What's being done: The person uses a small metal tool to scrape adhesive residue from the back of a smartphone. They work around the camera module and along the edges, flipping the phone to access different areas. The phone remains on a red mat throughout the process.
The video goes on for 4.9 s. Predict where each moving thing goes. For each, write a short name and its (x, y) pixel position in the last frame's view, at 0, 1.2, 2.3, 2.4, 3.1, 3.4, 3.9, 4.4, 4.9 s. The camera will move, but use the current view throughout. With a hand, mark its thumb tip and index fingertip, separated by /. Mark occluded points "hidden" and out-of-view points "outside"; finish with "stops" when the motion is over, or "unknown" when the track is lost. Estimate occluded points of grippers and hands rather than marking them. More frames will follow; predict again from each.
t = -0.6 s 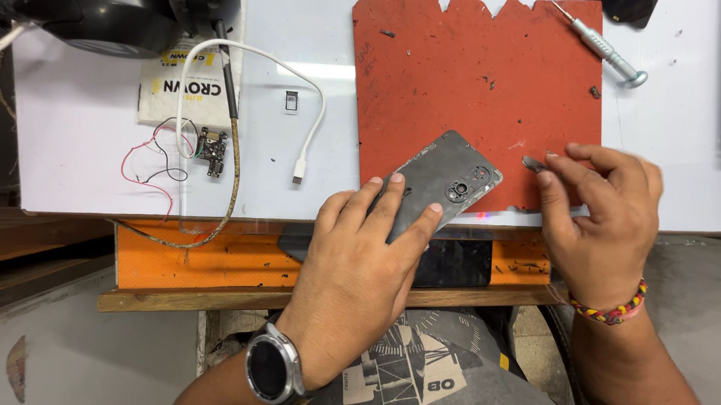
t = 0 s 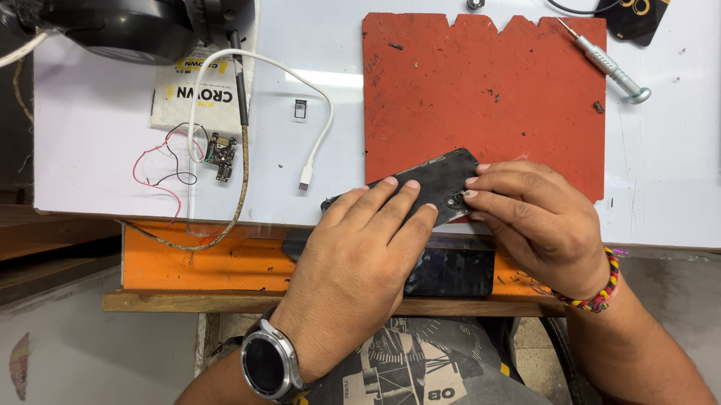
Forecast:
dark gray smartphone: (403, 200) (402, 202) (425, 206) stops
silver precision screwdriver: (607, 64) (607, 64) (644, 79) (651, 101) (531, 195) (520, 191) (575, 183) (598, 156) (598, 153)
left hand: (406, 244)/(427, 206) (389, 249)/(402, 236) (428, 236)/(420, 198) (416, 224)/(405, 188) (400, 196)/(400, 189) (405, 217)/(403, 196) (426, 280)/(408, 272) (393, 214)/(383, 208) (383, 211)/(380, 192)
right hand: (470, 212)/(472, 196) (582, 171)/(597, 161) (638, 108)/(656, 67) (650, 121)/(662, 82) (541, 206)/(522, 178) (534, 203)/(512, 174) (581, 202)/(584, 166) (599, 167)/(614, 142) (599, 168)/(614, 144)

